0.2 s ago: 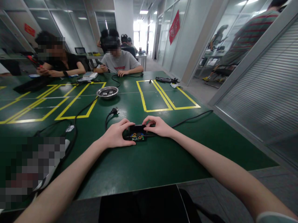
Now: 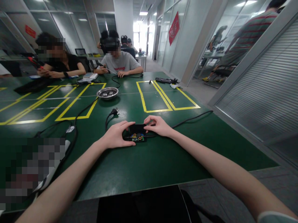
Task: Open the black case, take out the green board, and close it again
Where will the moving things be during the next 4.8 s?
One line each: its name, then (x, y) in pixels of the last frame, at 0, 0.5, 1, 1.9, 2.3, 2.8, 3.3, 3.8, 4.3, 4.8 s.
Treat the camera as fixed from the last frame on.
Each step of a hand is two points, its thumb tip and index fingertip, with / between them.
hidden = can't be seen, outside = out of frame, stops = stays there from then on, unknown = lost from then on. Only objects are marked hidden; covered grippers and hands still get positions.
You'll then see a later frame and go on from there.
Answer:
black case lid: (136, 128) (136, 128) (136, 128) (136, 129) (137, 131) (139, 134) (140, 134) (140, 132) (138, 130) (141, 128)
black case base: (138, 139) (138, 139) (138, 139) (138, 139) (138, 139) (139, 138) (140, 139) (140, 136) (138, 132) (141, 131)
left hand: (135, 144)/(136, 124) (135, 144)/(136, 125) (135, 144)/(136, 124) (135, 143)/(135, 125) (135, 142)/(134, 133) (134, 141)/(132, 140) (134, 141)/(133, 141) (135, 136)/(136, 134) (135, 135)/(136, 130) (134, 133)/(137, 127)
right hand: (143, 129)/(145, 125) (142, 128)/(145, 125) (142, 129)/(144, 125) (143, 129)/(145, 126) (143, 134)/(147, 131) (143, 143)/(149, 137) (144, 145)/(150, 137) (143, 140)/(146, 132) (141, 134)/(139, 130) (141, 132)/(142, 124)

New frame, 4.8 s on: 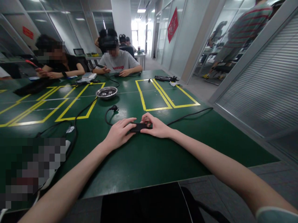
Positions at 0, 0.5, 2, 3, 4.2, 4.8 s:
black case lid: (141, 126) (141, 126) (184, 93) (185, 100) hidden (135, 134)
black case base: (141, 130) (141, 129) (183, 95) (182, 103) hidden (133, 138)
left hand: (134, 132)/(136, 126) (134, 131)/(136, 125) (134, 132)/(138, 127) (134, 134)/(138, 131) (136, 138)/(138, 132) (139, 140)/(137, 133)
right hand: (141, 131)/(141, 123) (140, 131)/(139, 126) (180, 96)/(183, 88) (185, 99)/(188, 99) unknown

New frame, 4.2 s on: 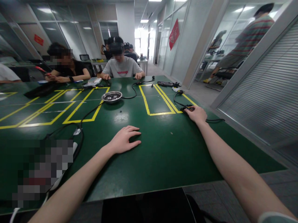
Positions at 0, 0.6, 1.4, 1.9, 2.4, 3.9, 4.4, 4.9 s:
black case lid: hidden (140, 137) (140, 129) stops
black case base: hidden (141, 142) (145, 136) stops
left hand: (140, 142)/(142, 135) (143, 144)/(142, 137) (139, 150)/(142, 132) (138, 144)/(143, 133) (133, 138)/(134, 135) (134, 140)/(135, 143) (134, 140)/(134, 143) (137, 142)/(135, 143)

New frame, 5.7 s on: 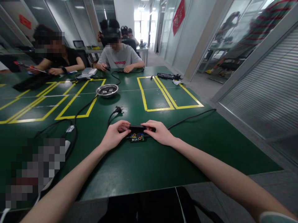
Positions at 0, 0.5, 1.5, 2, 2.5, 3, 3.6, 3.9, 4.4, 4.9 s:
black case lid: (137, 129) (137, 130) (137, 130) (137, 135) (137, 135) (138, 138) (139, 134) stops
left hand: (131, 131)/(131, 126) (131, 133)/(131, 130) (128, 133)/(129, 130) (132, 132)/(129, 133) (137, 139)/(134, 136) (141, 144)/(130, 140) (140, 140)/(137, 133) (139, 139)/(137, 133) (139, 139)/(137, 133) (140, 138)/(140, 131)
right hand: (144, 131)/(139, 125) (144, 132)/(140, 130) (144, 132)/(139, 128) (146, 132)/(140, 135) (142, 141)/(138, 134) (143, 143)/(143, 138) (141, 139)/(139, 133) stops

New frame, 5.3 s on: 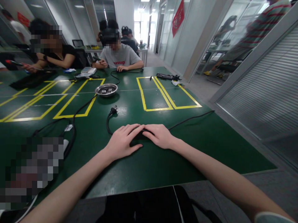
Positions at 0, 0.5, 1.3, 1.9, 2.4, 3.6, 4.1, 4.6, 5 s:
black case lid: (142, 132) (142, 136) (143, 136) (178, 94) (184, 103) (191, 102) (191, 103) (168, 110) (142, 119)
black case base: (142, 136) (142, 141) (143, 139) (178, 97) (183, 105) (188, 106) (187, 105) (169, 117) (143, 134)
green circuit board with power cable: hidden hidden hidden hidden hidden (189, 104) (194, 103) (169, 116) (146, 127)
left hand: (141, 141)/(144, 126) (143, 143)/(140, 135) (140, 140)/(141, 132) (139, 141)/(145, 131) (139, 142)/(144, 135) (140, 143)/(145, 135) (139, 143)/(145, 135) (139, 143)/(145, 135) (137, 137)/(141, 128)
right hand: (142, 133)/(140, 133) (143, 134)/(143, 131) (144, 143)/(142, 135) (176, 98)/(182, 101) (184, 106)/(186, 103) (190, 102)/(191, 101) (187, 103)/(192, 102) unknown

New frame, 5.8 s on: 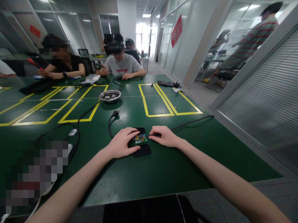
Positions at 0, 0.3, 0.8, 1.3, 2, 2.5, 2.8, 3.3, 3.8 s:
left hand: (139, 147)/(141, 134) (139, 143)/(140, 131) (127, 140)/(128, 139) (126, 139)/(126, 138) (131, 145)/(130, 144) (130, 143)/(130, 145) (130, 142)/(130, 145) (131, 139)/(135, 137) (132, 134)/(134, 126)
right hand: (149, 137)/(152, 138) (148, 137)/(151, 139) (147, 138)/(151, 139) (144, 140)/(149, 138) (148, 141)/(152, 143) (147, 141)/(150, 142) (147, 140)/(148, 141) (148, 139)/(145, 138) (146, 134)/(141, 127)

